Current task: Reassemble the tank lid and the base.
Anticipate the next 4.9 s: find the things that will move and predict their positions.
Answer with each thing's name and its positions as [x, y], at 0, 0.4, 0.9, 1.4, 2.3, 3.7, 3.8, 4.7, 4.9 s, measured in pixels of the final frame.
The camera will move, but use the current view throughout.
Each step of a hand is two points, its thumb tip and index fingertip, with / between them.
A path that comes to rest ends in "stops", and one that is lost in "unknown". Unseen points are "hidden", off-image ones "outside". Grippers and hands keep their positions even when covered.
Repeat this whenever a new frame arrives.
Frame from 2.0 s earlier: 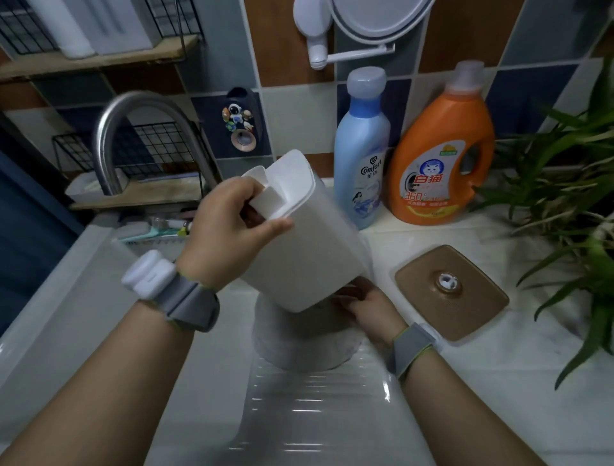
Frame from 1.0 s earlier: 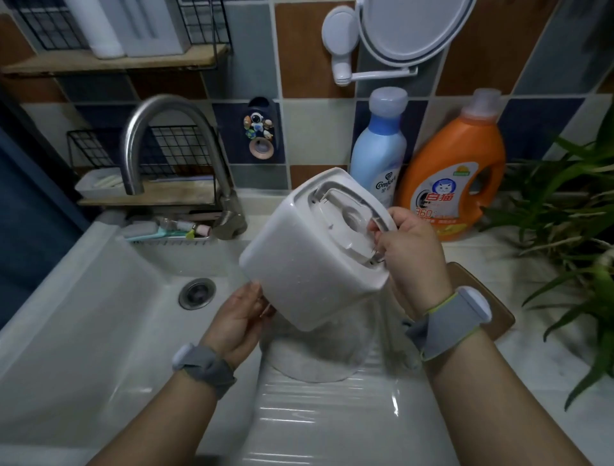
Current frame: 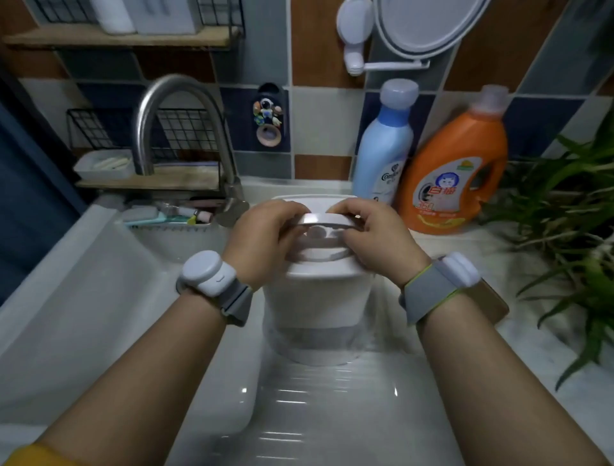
white humidifier water tank: [319, 269] [322, 265] [320, 266] [316, 269] [315, 262] [308, 265] [290, 260] [217, 299] [228, 305]
brown square humidifier top cover: [487, 300] [487, 300] [487, 300] [487, 300] [487, 300] [418, 307] [394, 315] [336, 295] [396, 330]
white towel: [319, 344] [319, 344] [319, 344] [319, 344] [319, 344] [319, 344] [319, 344] [327, 343] [365, 337]
small white plastic cap: hidden [408, 345] [406, 279] [308, 227] [308, 227] hidden hidden hidden hidden
left hand: [304, 223]/[308, 217] [303, 239]/[312, 225] [299, 250]/[311, 232] [305, 256]/[308, 237] [300, 252]/[303, 235] [287, 216]/[284, 211] [267, 203]/[264, 202] [179, 243]/[179, 244] [190, 235]/[190, 235]
right hand: [347, 232]/[325, 217] [409, 326]/[401, 316] [407, 281]/[400, 272] [310, 224]/[308, 219] [407, 238]/[408, 228] [406, 300]/[431, 291] [387, 307]/[400, 285] [334, 264]/[345, 262] [364, 259]/[373, 254]

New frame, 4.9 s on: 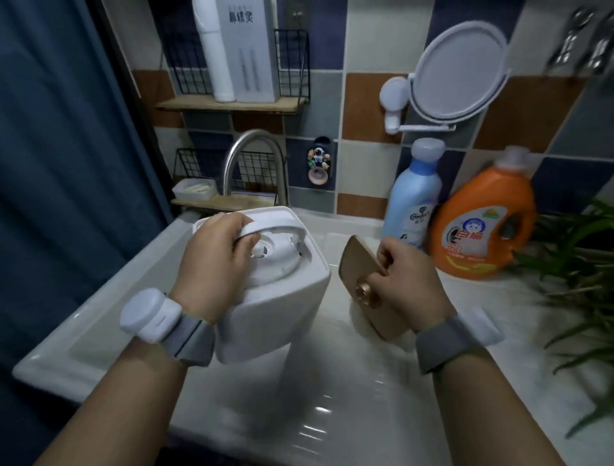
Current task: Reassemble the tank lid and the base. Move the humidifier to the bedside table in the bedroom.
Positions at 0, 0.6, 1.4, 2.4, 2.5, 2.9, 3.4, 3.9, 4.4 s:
white humidifier water tank: [269, 283] outside hidden hidden hidden hidden hidden hidden outside
brown square humidifier top cover: [369, 288] outside hidden hidden hidden hidden hidden hidden hidden
left hand: [252, 229]/[252, 230] [531, 427]/[523, 406] unknown

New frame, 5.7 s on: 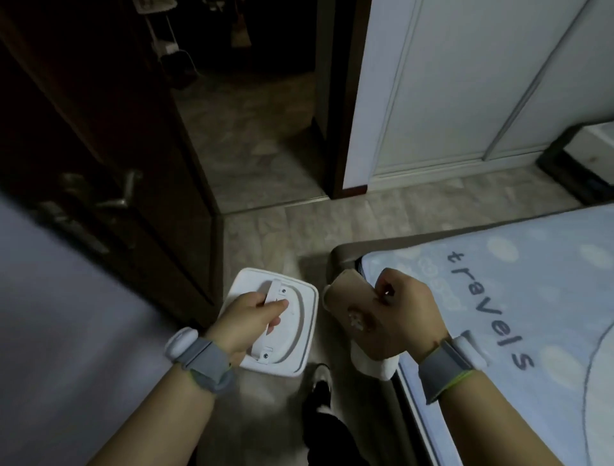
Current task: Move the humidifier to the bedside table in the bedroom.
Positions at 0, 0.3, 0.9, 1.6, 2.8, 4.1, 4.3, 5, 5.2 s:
white humidifier water tank: [273, 322] [284, 192] [321, 94] [436, 63] outside outside outside outside outside
brown square humidifier top cover: [357, 314] [347, 181] [359, 89] [471, 52] outside outside outside outside outside
white towel: [373, 364] [369, 219] [358, 118] hidden hidden outside outside hidden hidden
left hand: [286, 301]/[281, 317] [291, 180]/[289, 187] [332, 91]/[329, 94] [445, 63]/[441, 63] outside outside outside stops
right hand: [375, 303]/[381, 300] [350, 184]/[358, 175] [366, 96]/[373, 94] [476, 65]/[482, 60] outside outside outside outside outside

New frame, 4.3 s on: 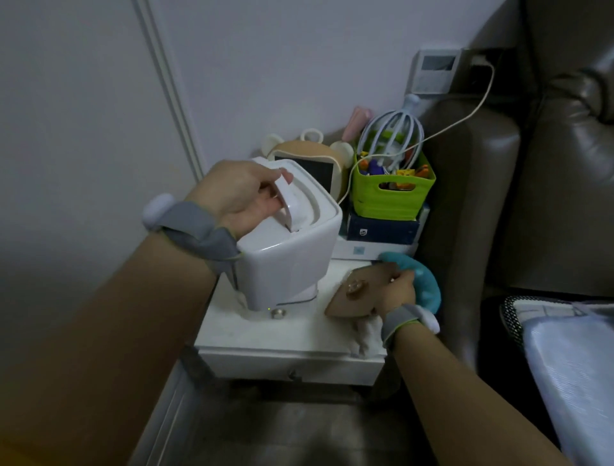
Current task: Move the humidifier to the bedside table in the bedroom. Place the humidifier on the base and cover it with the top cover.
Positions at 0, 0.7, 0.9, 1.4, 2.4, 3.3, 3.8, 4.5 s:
white humidifier water tank: [283, 240] [288, 244] [283, 244] [282, 238] [281, 252] stops
white towel: [366, 336] hidden hidden hidden [383, 314] stops
left hand: [281, 176]/[283, 169] [291, 177]/[298, 165] [284, 176]/[297, 171] [270, 180]/[287, 179] [271, 208]/[277, 202] [273, 208]/[279, 203] [273, 211]/[279, 204] [270, 208]/[272, 201]
right hand: [396, 275]/[388, 285] [275, 288]/[319, 236] [276, 278]/[321, 226] [298, 273]/[308, 247] [299, 284]/[308, 258] [299, 282]/[309, 257] [301, 284]/[309, 259] [295, 281]/[310, 259]

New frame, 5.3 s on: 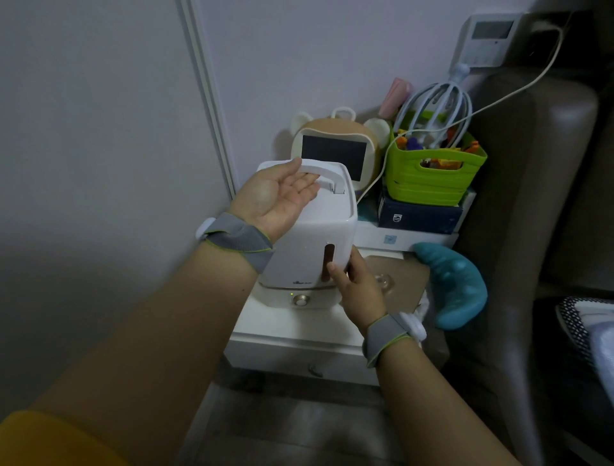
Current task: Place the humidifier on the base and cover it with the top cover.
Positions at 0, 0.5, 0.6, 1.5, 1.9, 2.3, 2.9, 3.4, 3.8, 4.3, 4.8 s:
brown square humidifier top cover: [393, 282] [393, 282] [393, 282] [393, 282] [386, 287] [419, 282] [462, 250] [369, 191] [307, 180] [300, 184] [296, 187]
left hand: [302, 169]/[305, 171] [293, 156]/[306, 169] [293, 156]/[307, 170] [309, 192]/[317, 183] [373, 321]/[380, 312] [402, 320]/[415, 296] [410, 264]/[424, 238] [327, 205]/[341, 191] [263, 168]/[252, 160] [253, 183]/[262, 169] [268, 190]/[264, 177]
right hand: [326, 264]/[340, 244] [326, 262]/[336, 247] [327, 261]/[337, 247] [360, 289]/[364, 269] [406, 316]/[401, 301] [429, 302]/[417, 281] [474, 267]/[485, 223] [423, 226]/[426, 214] [355, 201]/[358, 193] [339, 201]/[347, 193] [339, 203]/[343, 191]

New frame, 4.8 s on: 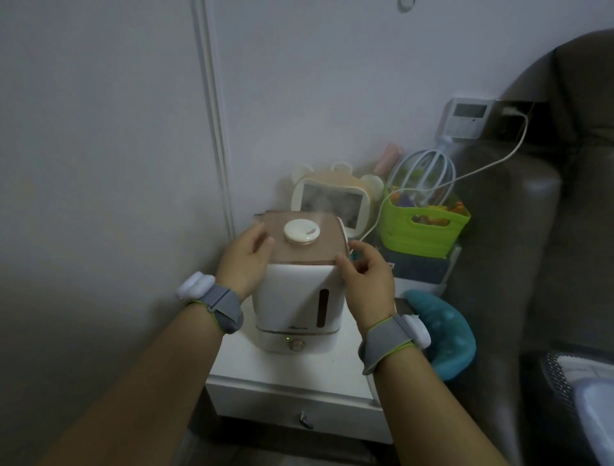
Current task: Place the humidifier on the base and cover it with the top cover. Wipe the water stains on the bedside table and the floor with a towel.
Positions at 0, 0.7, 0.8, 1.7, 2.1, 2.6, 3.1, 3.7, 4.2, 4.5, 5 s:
white towel: hidden hidden hidden [336, 360] [229, 359] [248, 300] [248, 293] [277, 369] [360, 355] [376, 314] [355, 303]
left hand: [275, 237]/[270, 224] [272, 240]/[273, 222] [271, 240]/[270, 230] [282, 402]/[289, 396] [215, 391]/[211, 362] [250, 312]/[247, 294] [253, 311]/[254, 292] [295, 393]/[288, 379] [337, 387]/[346, 381] [352, 385]/[343, 388] [347, 382]/[342, 388]
right hand: [340, 253]/[344, 242] [338, 260]/[340, 247] [340, 264]/[342, 245] [314, 392]/[309, 381] [215, 365]/[210, 364] [252, 395]/[247, 385] [255, 384]/[251, 376] [306, 379]/[303, 376] [355, 375]/[354, 363] [349, 334]/[356, 317] [347, 310]/[340, 304]

